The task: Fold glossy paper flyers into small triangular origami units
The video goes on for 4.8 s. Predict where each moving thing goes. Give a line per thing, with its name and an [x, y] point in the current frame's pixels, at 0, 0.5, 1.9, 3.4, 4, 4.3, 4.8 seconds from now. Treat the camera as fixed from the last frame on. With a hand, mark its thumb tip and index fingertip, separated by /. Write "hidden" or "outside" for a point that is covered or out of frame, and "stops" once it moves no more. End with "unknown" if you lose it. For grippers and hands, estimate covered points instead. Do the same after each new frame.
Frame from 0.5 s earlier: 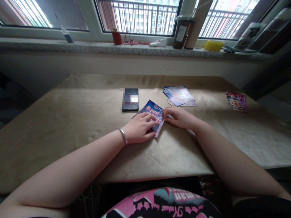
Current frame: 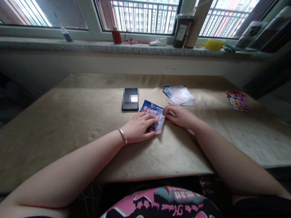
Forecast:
left hand: [157, 134]/[159, 123] [156, 133]/[158, 117] [155, 133]/[156, 126] [147, 126]/[157, 114] [153, 126]/[156, 103] [151, 125]/[154, 102] [151, 126]/[153, 110]
right hand: [165, 116]/[165, 117] [165, 113]/[164, 114] [164, 112]/[168, 107] [161, 117]/[163, 115] [160, 119]/[160, 116] [160, 118]/[161, 115] [163, 115]/[163, 111]

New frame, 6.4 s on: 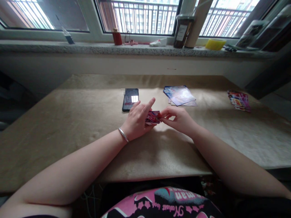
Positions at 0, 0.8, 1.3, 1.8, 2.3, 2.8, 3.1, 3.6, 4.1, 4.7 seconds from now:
glossy blue and red paper flyer: [153, 117] [154, 113] [156, 107] [157, 107] [157, 106] [158, 107] [158, 107] [159, 107] stops
left hand: [156, 123]/[154, 99] [155, 119]/[153, 99] [155, 115]/[155, 111] [155, 113]/[154, 113] [157, 115]/[154, 112] [155, 114]/[153, 114] stops
right hand: [161, 120]/[160, 119] [161, 117]/[159, 114] [164, 114]/[161, 113] [165, 112]/[161, 113] [163, 113]/[162, 115] [164, 114]/[162, 115] [164, 114]/[163, 116] [165, 114]/[164, 114] stops

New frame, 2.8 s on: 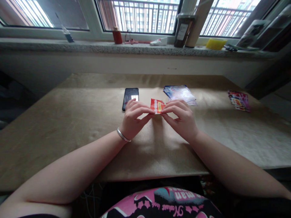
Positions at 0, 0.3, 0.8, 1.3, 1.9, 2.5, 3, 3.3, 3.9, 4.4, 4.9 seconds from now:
left hand: [154, 114]/[153, 114] [154, 114]/[154, 114] [153, 113]/[152, 113] [153, 113]/[152, 113] [152, 113]/[152, 114] [155, 115]/[155, 116] [156, 116]/[155, 117] [157, 118]/[154, 120] [157, 119]/[153, 122] stops

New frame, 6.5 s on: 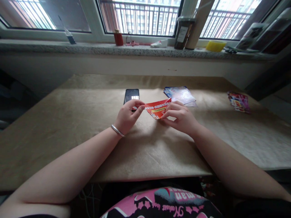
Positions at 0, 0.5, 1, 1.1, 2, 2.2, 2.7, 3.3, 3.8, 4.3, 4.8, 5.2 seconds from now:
glossy blue and red paper flyer: [158, 109] [157, 111] [158, 111] [156, 113] [155, 118] [155, 117] stops
left hand: [145, 107]/[144, 107] [148, 115]/[147, 114] [150, 118]/[151, 113] [150, 117]/[150, 113] [149, 118]/[147, 118] [150, 121]/[149, 121] [152, 129]/[158, 125] [154, 131]/[160, 126] stops
right hand: [164, 118]/[164, 121] [165, 113]/[163, 113] [165, 115]/[163, 116] [164, 117]/[163, 118] [167, 123]/[166, 125] [168, 122]/[166, 124] [168, 119]/[166, 121] [170, 117]/[167, 118] [167, 116]/[167, 118] [167, 116]/[166, 117] [164, 115]/[165, 117] [164, 112]/[164, 114]

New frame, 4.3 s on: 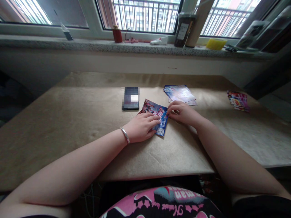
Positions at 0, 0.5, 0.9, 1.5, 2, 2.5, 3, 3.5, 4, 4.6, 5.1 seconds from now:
left hand: [157, 131]/[161, 123] [156, 131]/[161, 123] [156, 131]/[161, 124] [156, 131]/[160, 118] [156, 129]/[157, 114] [156, 130]/[157, 105] [157, 139]/[158, 104] [157, 141]/[162, 107] [156, 131]/[163, 106] [155, 127]/[161, 104] [156, 119]/[158, 103]
right hand: [169, 114]/[168, 116] [166, 114]/[166, 115] [165, 111]/[165, 112] [164, 111]/[166, 111] [163, 111]/[166, 105] [162, 113]/[165, 106] [161, 117]/[166, 117] [162, 115]/[166, 116] [163, 118]/[167, 116] [162, 118]/[163, 119] [165, 117]/[161, 114]

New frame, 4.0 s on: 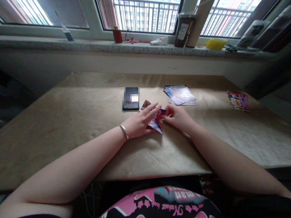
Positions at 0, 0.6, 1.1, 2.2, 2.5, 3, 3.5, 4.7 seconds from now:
glossy blue and red paper flyer: [154, 119] [154, 119] [153, 115] [157, 110] [157, 111] [157, 109] [158, 107] [159, 107]
left hand: [155, 130]/[162, 106] [154, 126]/[160, 103] [155, 118]/[157, 103] [155, 114]/[156, 109] [155, 113]/[155, 111] [155, 113]/[154, 113] [154, 113]/[154, 112] [158, 116]/[157, 116]
right hand: [162, 117]/[166, 116] [161, 118]/[162, 118] [163, 117]/[160, 114] [164, 113]/[161, 110] [164, 113]/[161, 112] [164, 112]/[163, 112] [165, 113]/[163, 112] [163, 116]/[160, 117]

